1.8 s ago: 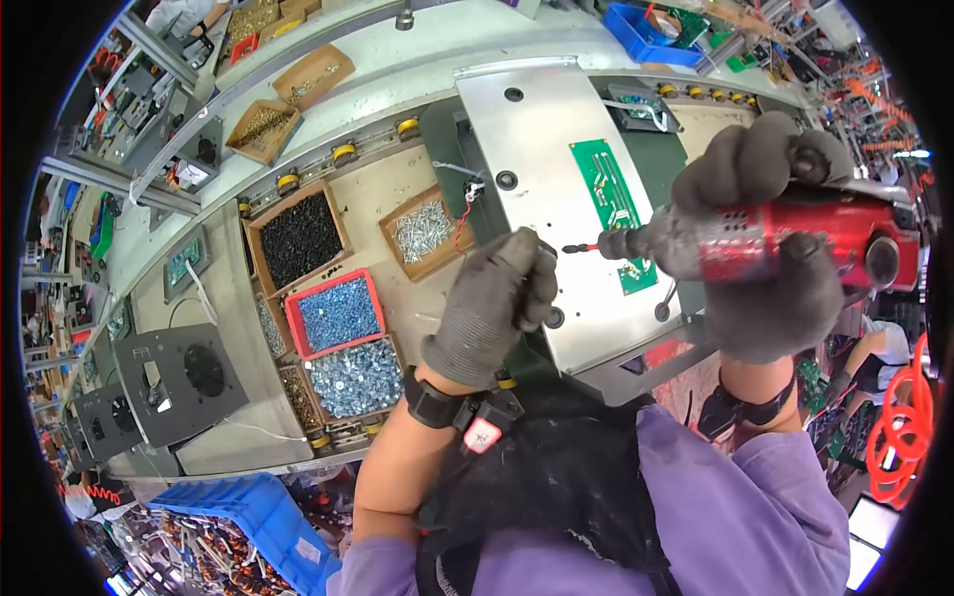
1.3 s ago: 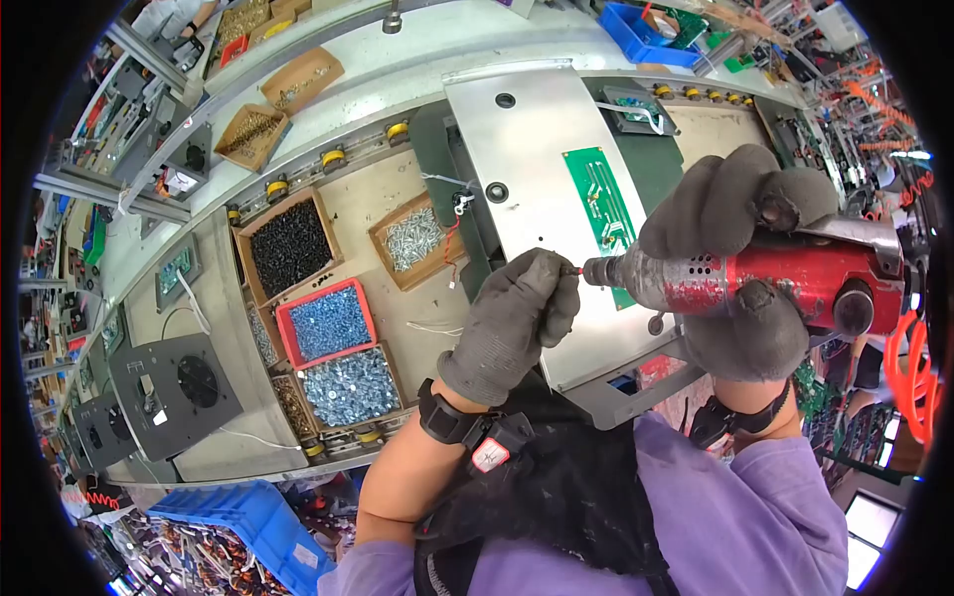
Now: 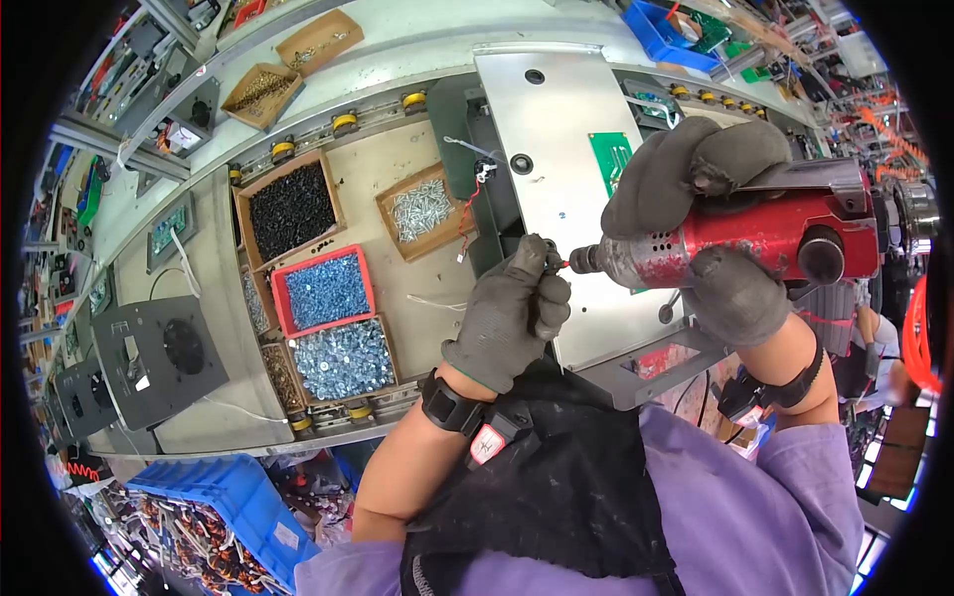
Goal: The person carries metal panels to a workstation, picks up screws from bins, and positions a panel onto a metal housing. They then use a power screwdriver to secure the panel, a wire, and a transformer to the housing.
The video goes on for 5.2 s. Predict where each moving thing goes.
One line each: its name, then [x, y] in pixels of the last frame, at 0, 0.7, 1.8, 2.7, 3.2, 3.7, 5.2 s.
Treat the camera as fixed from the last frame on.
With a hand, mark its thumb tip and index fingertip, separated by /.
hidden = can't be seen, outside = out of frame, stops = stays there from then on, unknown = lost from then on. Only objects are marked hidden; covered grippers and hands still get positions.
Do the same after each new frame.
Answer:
red power screwdriver: [745, 238] [699, 274] [804, 294] hidden hidden hidden hidden
metal housing with silver panel and green circuit board: [574, 194] [574, 194] [574, 194] [590, 221] [589, 216] [596, 239] [590, 223]
left hand: [527, 236]/[553, 263] [514, 255]/[524, 293] [499, 283]/[507, 302] [519, 136]/[520, 136] [534, 209]/[536, 206] [443, 182]/[447, 198] [481, 181]/[502, 177]
right hand: [700, 270]/[690, 174] [630, 305]/[636, 258] [820, 316]/[832, 251] [708, 313]/[702, 315] [786, 275]/[760, 307] [848, 300]/[842, 285] [548, 187]/[548, 174]

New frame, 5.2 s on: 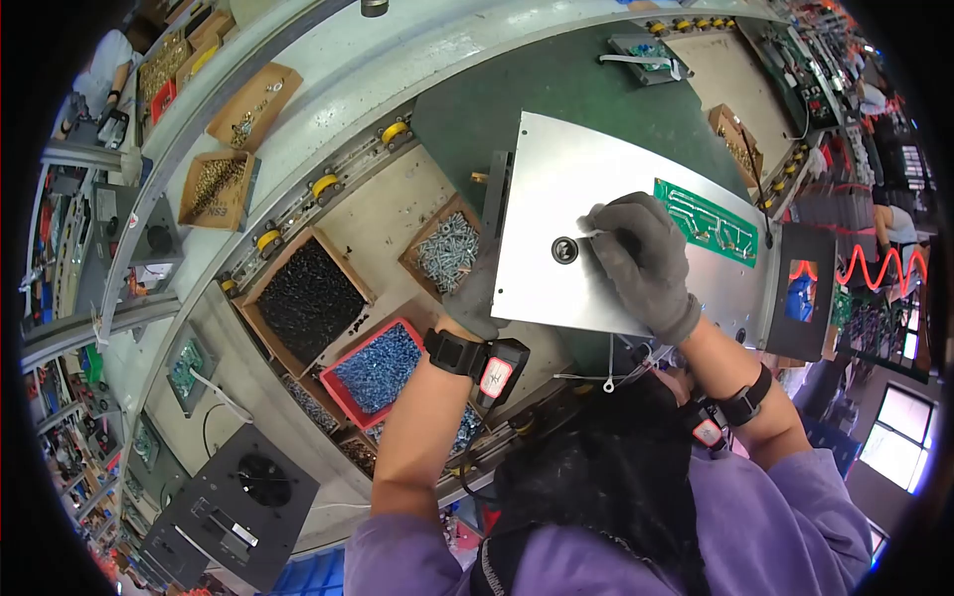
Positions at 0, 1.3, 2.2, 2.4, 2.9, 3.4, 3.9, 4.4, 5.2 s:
metal housing with silver panel and green circuit board: [641, 238] [645, 232] [658, 171] [695, 171] [721, 116] [787, 93] stops
dark green conveyor pallet: [566, 164] [566, 164] [566, 164] [582, 216] [647, 160] [752, 110] stops
left hand: [524, 239]/[536, 215] [496, 221]/[500, 189] [456, 56]/[456, 58] [420, 188]/[431, 183] [494, 317]/[489, 308] [362, 444]/[334, 454] [374, 451]/[351, 466] [477, 427]/[457, 421] [526, 408]/[524, 393]
right hand: [609, 237]/[606, 223] [647, 223]/[653, 208] [802, 300]/[821, 277] [745, 318]/[764, 319] [801, 201]/[809, 207] [743, 232]/[749, 206] [695, 279]/[693, 258] [661, 269]/[658, 256] [582, 227]/[575, 219]

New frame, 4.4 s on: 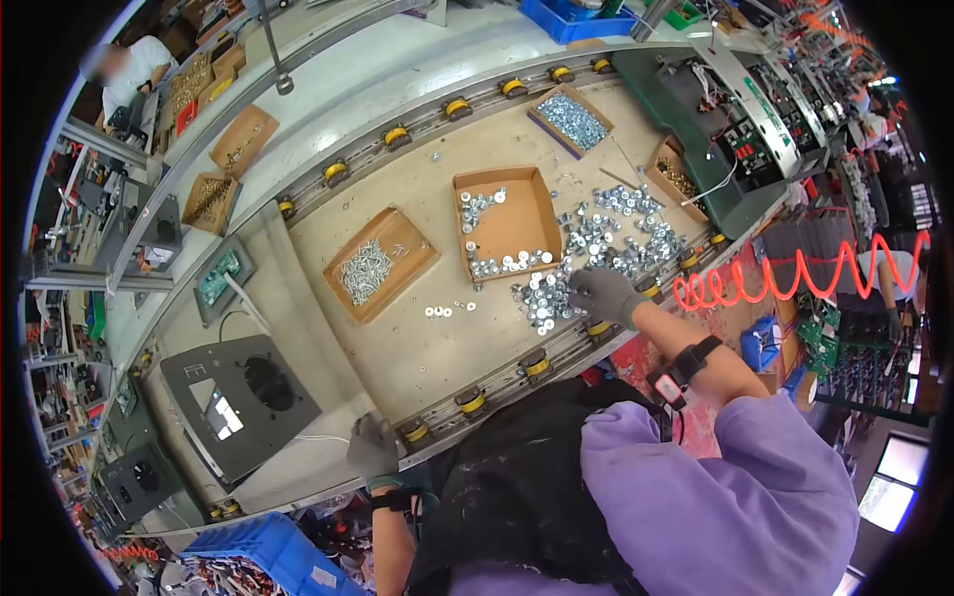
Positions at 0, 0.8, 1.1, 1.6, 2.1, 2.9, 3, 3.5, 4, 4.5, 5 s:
red and black wire with white connector: hidden hidden hidden hidden hidden [222, 489] [236, 509] [199, 482] [192, 469] [209, 485] [239, 523]
small silver flange nut: hidden hidden [497, 241] [600, 279] [418, 460] [198, 460] [202, 461] [223, 469] [245, 476] [250, 456] [250, 493]
left hand: [383, 426]/[368, 419] [426, 416]/[426, 403] [423, 475]/[416, 466] [333, 497]/[329, 484] [252, 431]/[244, 432] [201, 467]/[203, 459] [217, 473]/[220, 464] [246, 509]/[254, 498] [219, 482]/[223, 473] [226, 470]/[222, 464] [233, 496]/[229, 492]
right hand: [572, 299]/[574, 287] [506, 259]/[503, 251] [512, 248]/[500, 241] [612, 303]/[574, 250] [416, 495]/[421, 424] [213, 479]/[211, 459] [203, 479]/[206, 462] [135, 433]/[145, 410] [240, 470]/[243, 467] [244, 449]/[246, 447] [248, 492]/[248, 486]

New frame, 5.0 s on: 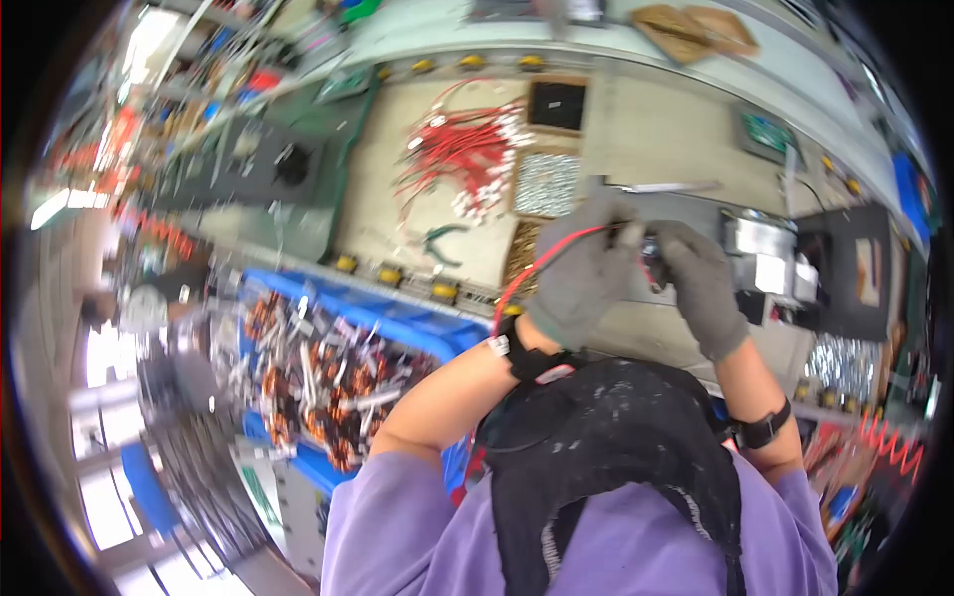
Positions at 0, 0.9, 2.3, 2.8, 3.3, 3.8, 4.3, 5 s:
copper coil transformer with white leads: hidden [332, 396] [351, 413] [272, 375] [386, 211] [386, 178] [423, 224] [602, 271]
small silver flange nut: [650, 246] hidden hidden [627, 214] [653, 173] hidden hidden hidden
left hand: [634, 227]/[628, 217] [344, 404]/[319, 384] [309, 409]/[299, 407] [126, 382]/[147, 395] [209, 140]/[221, 129] [201, 143]/[213, 137] [257, 173]/[246, 170] [611, 191]/[602, 166]
right hand: [667, 245]/[644, 237] [636, 264]/[622, 262] [624, 257]/[607, 252] [637, 220]/[619, 206] [655, 185]/[637, 170] [626, 191]/[607, 188] [643, 263]/[632, 255] [708, 331]/[711, 323]

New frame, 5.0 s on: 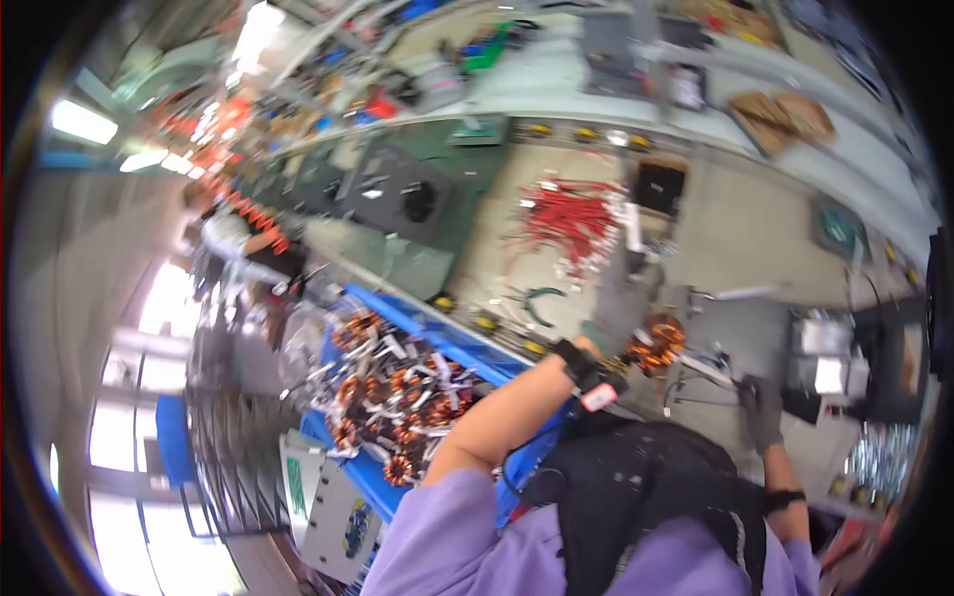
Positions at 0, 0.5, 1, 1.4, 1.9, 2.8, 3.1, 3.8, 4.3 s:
red and black wire with white connector: hidden [678, 386] [692, 357] [688, 353] stops
copper coil transformer with white leads: [656, 341] [664, 336] [735, 278] [736, 261] [702, 261] [689, 270] [684, 271] [690, 276] [692, 270]
left hand: [665, 270]/[658, 247] [671, 339]/[668, 315] [752, 285]/[773, 246] [742, 262]/[767, 234] [712, 271]/[724, 244] [704, 284]/[711, 251] [707, 285]/[717, 249] [709, 288]/[715, 259] [714, 283]/[727, 252]
right hand: [749, 396]/[753, 388] [762, 386]/[766, 376] [743, 392]/[751, 380] [728, 390]/[725, 381] [722, 388]/[717, 393] [728, 387]/[723, 391] [718, 381]/[713, 387] [727, 389]/[721, 394] [728, 379]/[724, 385]

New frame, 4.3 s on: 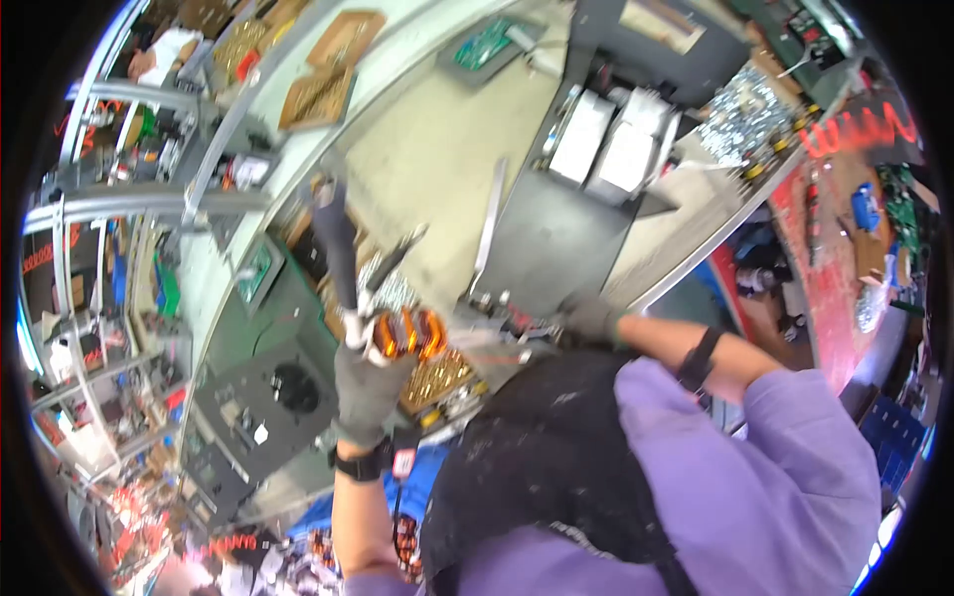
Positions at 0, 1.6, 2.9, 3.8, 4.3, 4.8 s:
red and black wire with white connector: [499, 358] hidden [450, 308] [450, 308] [450, 353] hidden
copper coil transformer with white leads: [407, 334] [514, 322] [573, 258] [565, 298] [535, 304] [502, 270]
dark metal housing with heat sinks: [596, 161] [596, 161] [596, 161] [628, 184] [543, 220] [515, 190]
left hand: [412, 354]/[393, 315] [509, 304]/[498, 234] [542, 264]/[556, 247] [574, 285]/[578, 274] [562, 294]/[553, 273] [414, 307]/[393, 297]
right hand: [551, 323]/[556, 326] [521, 306]/[494, 291] [553, 308]/[544, 319] [684, 144]/[677, 125] [496, 77]/[502, 68] [716, 156]/[715, 136]

